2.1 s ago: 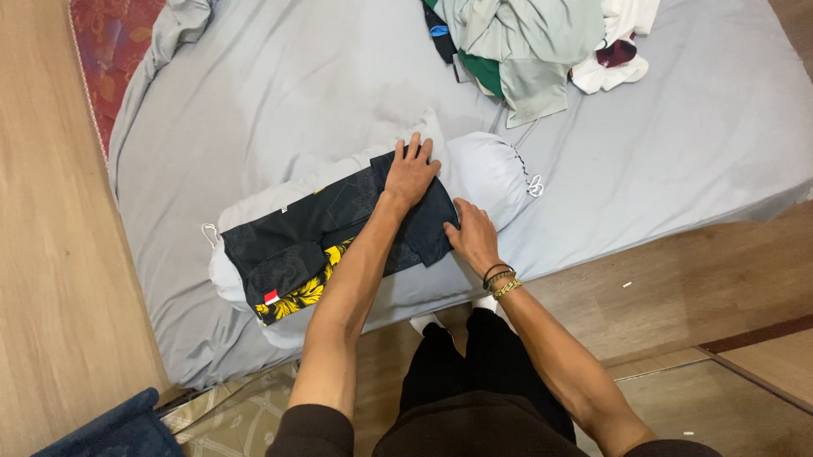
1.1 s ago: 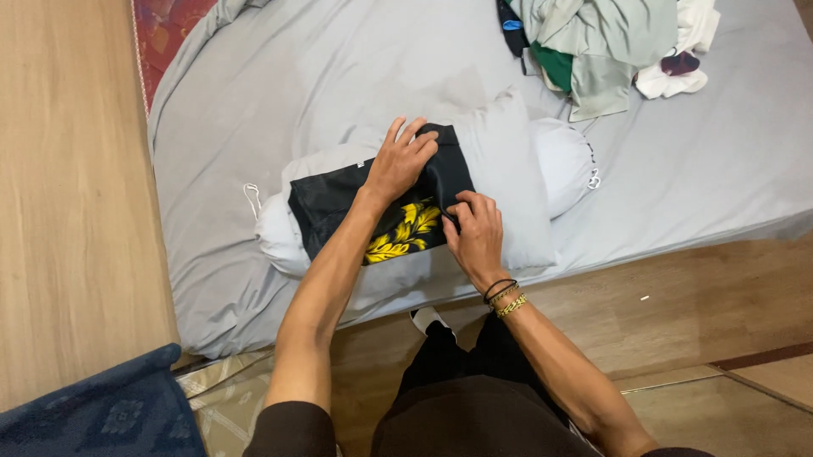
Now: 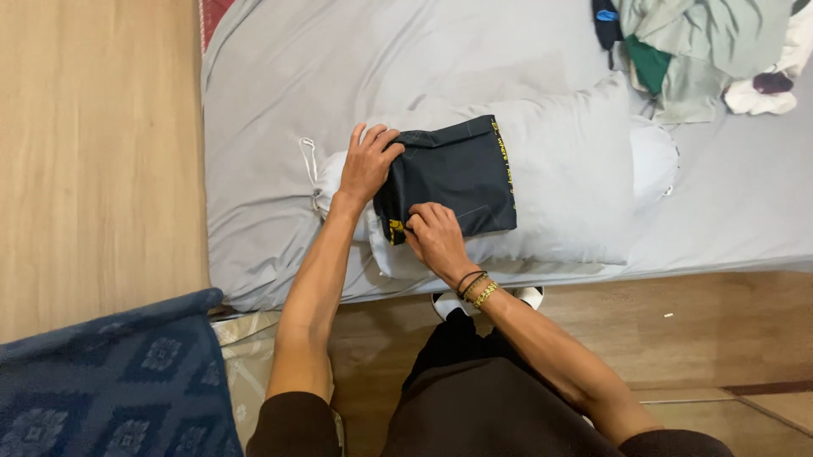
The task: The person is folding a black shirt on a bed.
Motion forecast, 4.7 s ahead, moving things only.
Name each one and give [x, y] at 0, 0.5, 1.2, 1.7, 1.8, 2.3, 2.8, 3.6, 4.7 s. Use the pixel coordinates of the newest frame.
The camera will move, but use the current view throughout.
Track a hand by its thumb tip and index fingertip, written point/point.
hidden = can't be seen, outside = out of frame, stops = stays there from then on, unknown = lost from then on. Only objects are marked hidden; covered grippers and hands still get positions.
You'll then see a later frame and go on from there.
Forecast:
black shirt with yellow print: [445, 178] [440, 185] [446, 199] [438, 197] [436, 195] [442, 206] [445, 210] stops
left hand: [390, 155]/[399, 149] [380, 172]/[390, 154] [402, 154]/[397, 146] [404, 148]/[402, 147] [398, 151]/[398, 149] [375, 164]/[376, 166] [385, 174]/[382, 169] [415, 155]/[411, 155] [493, 135]/[488, 138]
right hand: [408, 233]/[412, 224] [409, 241]/[408, 230] [469, 208]/[467, 197] [467, 182]/[464, 176] [466, 181]/[463, 175] [466, 141]/[463, 134] [483, 130]/[484, 131] [481, 134]/[483, 136] [503, 140]/[502, 135]

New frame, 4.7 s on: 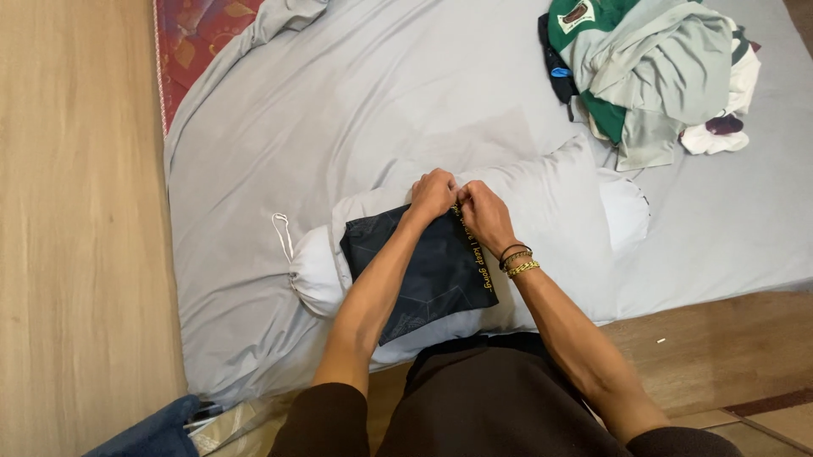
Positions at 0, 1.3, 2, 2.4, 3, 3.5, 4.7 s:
black shirt with yellow print: [422, 269] [422, 268] [423, 266] [420, 271] [424, 267] [415, 260] [415, 253]
left hand: [456, 189]/[451, 192] [457, 179]/[449, 182] [457, 182]/[451, 183] [447, 172]/[441, 171] [463, 178]/[458, 173] [433, 243]/[423, 214] [392, 272]/[375, 249]
right hand: [466, 200]/[465, 196] [455, 216]/[462, 210] [462, 217]/[465, 208] [465, 222]/[466, 217] [472, 213]/[474, 203] [440, 230]/[440, 202] [452, 259]/[450, 232]

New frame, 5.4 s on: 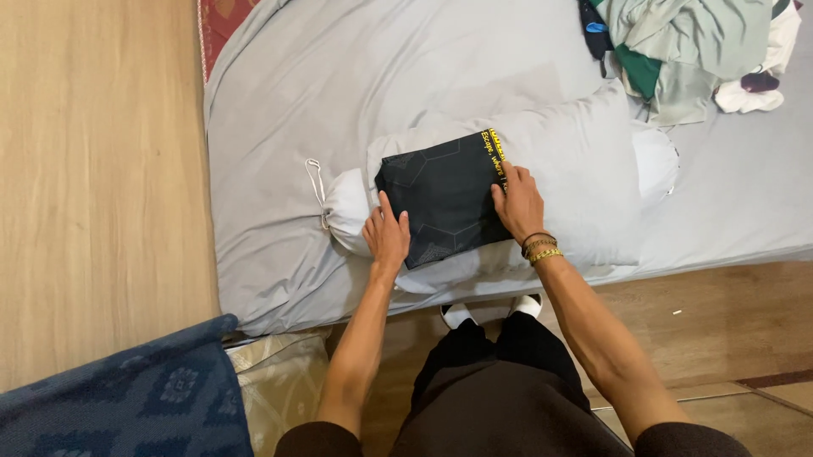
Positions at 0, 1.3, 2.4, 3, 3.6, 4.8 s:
black shirt with yellow print: [445, 197] [452, 214] [477, 167] [530, 169] [478, 175] [278, 272]
left hand: [406, 215]/[382, 192] [420, 222]/[397, 217] [441, 192]/[425, 175] [487, 187]/[473, 166] [440, 202]/[416, 185] [283, 309]/[277, 311]
right hand: [494, 188]/[502, 163] [491, 193]/[499, 182] [551, 159]/[562, 146] [609, 172]/[623, 162] [545, 162]/[548, 143] [270, 233]/[259, 221]

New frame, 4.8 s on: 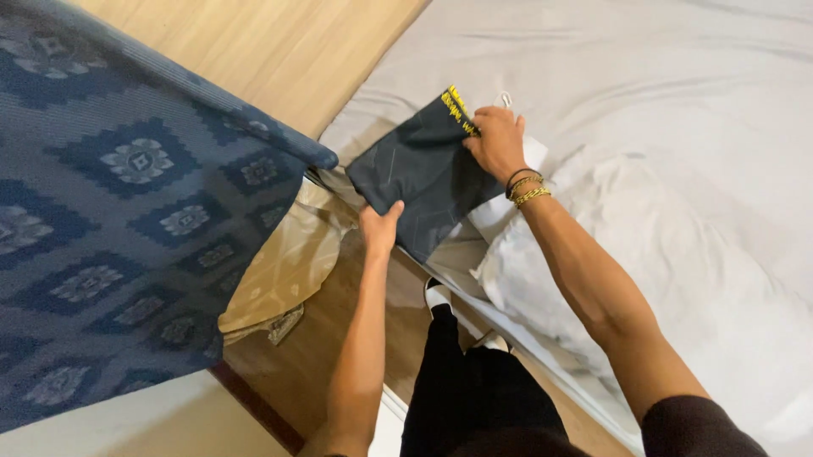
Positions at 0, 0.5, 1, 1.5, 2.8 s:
black shirt with yellow print: [423, 173] [401, 171] [413, 168] stops
left hand: [400, 203]/[391, 198] [384, 196]/[380, 200] [413, 196]/[396, 167] [416, 198]/[396, 166] [570, 247]/[592, 197]
right hand: [465, 143]/[470, 126] [426, 144]/[426, 132] [417, 175]/[407, 151] [424, 188]/[418, 160] [594, 233]/[623, 199]

